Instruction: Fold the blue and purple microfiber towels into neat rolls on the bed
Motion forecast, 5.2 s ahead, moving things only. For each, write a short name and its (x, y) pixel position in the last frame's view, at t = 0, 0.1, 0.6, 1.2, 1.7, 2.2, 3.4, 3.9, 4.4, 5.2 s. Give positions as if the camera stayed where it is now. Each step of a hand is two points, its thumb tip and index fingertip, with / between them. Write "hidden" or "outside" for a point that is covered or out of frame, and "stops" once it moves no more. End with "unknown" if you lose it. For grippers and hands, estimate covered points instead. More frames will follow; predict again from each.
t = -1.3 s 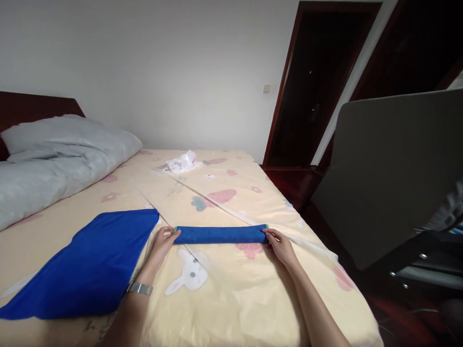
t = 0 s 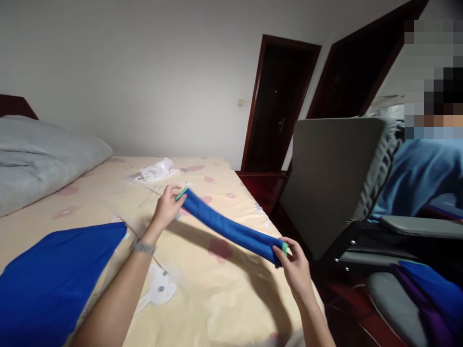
rolled blue towel with green trim: (231, 230) (246, 222) (272, 237) (274, 248) stops
blue microfiber towel: (51, 284) (51, 284) (51, 284) (16, 304) outside outside hidden (165, 199) (193, 149) hidden
left hand: (187, 195)/(183, 188) (204, 182)/(201, 176) (190, 262)/(192, 255) (10, 319)/outside (75, 296)/(81, 297) unknown
right hand: (275, 246)/(279, 241) (286, 248)/(291, 244) (290, 258)/(293, 257) (237, 285)/(239, 283) (209, 289)/(211, 290) (181, 306)/(180, 303) outside (217, 132)/(222, 141) (236, 143)/(235, 142) (245, 59)/(265, 83)

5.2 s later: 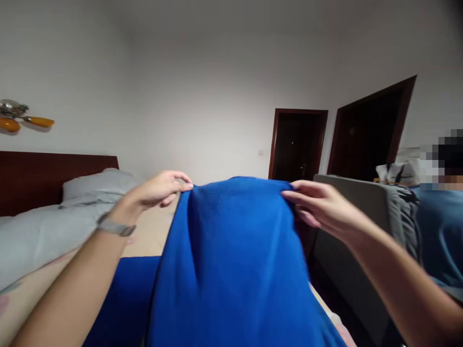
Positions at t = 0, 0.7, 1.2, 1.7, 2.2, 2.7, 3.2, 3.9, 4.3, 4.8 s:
blue microfiber towel: (239, 265) (235, 197) (223, 286) (223, 289) (225, 289) (225, 292) (224, 292) (223, 287) (224, 287) (223, 280)
left hand: (195, 183)/(190, 182) (203, 182)/(202, 181) (185, 330)/(185, 334) (191, 333)/(187, 339) (190, 336)/(185, 342) (187, 340)/(184, 346) (184, 341)/outside (191, 346)/(194, 339) outside/(185, 344) (191, 317)/(186, 310)
right hand: (280, 194)/(287, 196) (272, 187)/(273, 191) (269, 332)/(269, 342) (264, 323)/(269, 341) (269, 338)/outside (269, 341)/outside (268, 342)/outside outside/(247, 337) (265, 339)/(259, 337) (261, 317)/(260, 312)

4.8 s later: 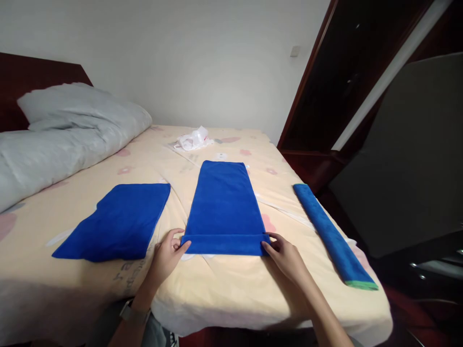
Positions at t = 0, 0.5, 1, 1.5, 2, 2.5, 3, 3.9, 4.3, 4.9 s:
left hand: (189, 240)/(185, 233) (186, 245)/(184, 241) (178, 244)/(179, 246) (196, 261)/(206, 248) (184, 236)/(185, 232) (186, 231)/(187, 223) (186, 240)/(188, 233) (184, 245)/(191, 234) (187, 253)/(200, 232) (210, 266)/(209, 238)
right hand: (265, 241)/(264, 235) (271, 253)/(270, 254) (274, 252)/(270, 253) (258, 260)/(246, 247) (269, 237)/(263, 239) (268, 235)/(266, 226) (268, 239)/(263, 234) (267, 244)/(259, 234) (261, 253)/(252, 230) (232, 262)/(235, 236)

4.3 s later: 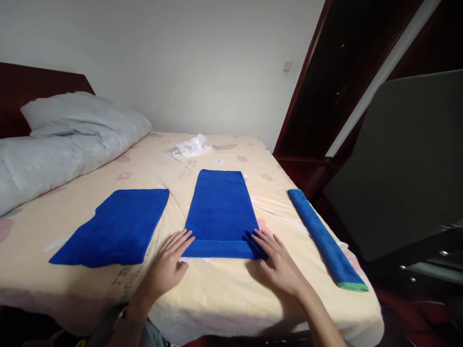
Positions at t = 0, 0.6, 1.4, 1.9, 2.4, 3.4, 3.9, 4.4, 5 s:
blue microfiber towel: (221, 214) (222, 213) (222, 208) (222, 204) (222, 213) stops
left hand: (185, 257)/(198, 236) (207, 270)/(207, 242) (186, 241)/(190, 233) (187, 230)/(186, 222) (184, 241)/(184, 234) (193, 252)/(200, 236) (199, 255)/(205, 236) (206, 253)/(214, 237) (191, 253)/(199, 237)
right hand: (257, 256)/(249, 234) (229, 266)/(232, 240) (261, 240)/(254, 236) (257, 230)/(258, 221) (261, 242)/(259, 236) (253, 250)/(245, 236) (249, 249)/(242, 234) (236, 250)/(230, 235) (258, 250)/(250, 235)

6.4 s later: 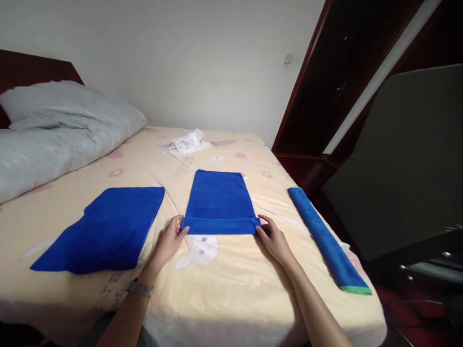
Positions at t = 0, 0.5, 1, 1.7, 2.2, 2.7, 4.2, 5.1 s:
blue microfiber towel: (220, 202) (219, 214) (220, 213) (220, 214) (221, 211) (220, 213) (220, 214) (220, 205)
left hand: (187, 227)/(183, 217) (181, 239)/(181, 233) (209, 252)/(216, 235) (206, 254)/(214, 236) (215, 252)/(223, 237) (197, 251)/(205, 236) (195, 252)/(203, 237) (188, 227)/(185, 214)
right hand: (258, 227)/(258, 216) (262, 239)/(259, 232) (235, 251)/(228, 235) (241, 249)/(235, 232) (226, 251)/(221, 235) (251, 249)/(244, 234) (255, 251)/(246, 235) (258, 228)/(257, 217)

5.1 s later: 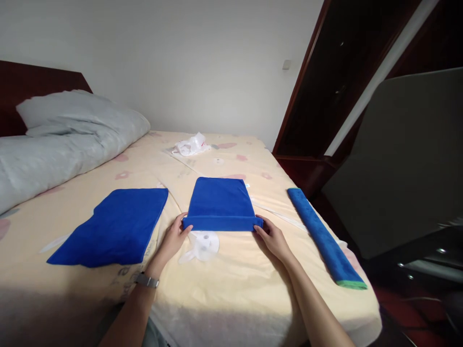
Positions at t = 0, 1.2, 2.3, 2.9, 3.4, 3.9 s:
blue microfiber towel: (221, 204) (223, 216) (222, 215) (222, 216) (222, 216) (222, 208)
left hand: (191, 225)/(188, 213) (216, 250)/(222, 233) (217, 252)/(222, 232) (202, 249)/(208, 232) (185, 245)/(192, 231) (190, 224)/(185, 213)
right hand: (257, 225)/(256, 215) (226, 249)/(219, 234) (223, 250)/(220, 231) (251, 246)/(245, 231) (260, 249)/(251, 231) (256, 222)/(259, 212)

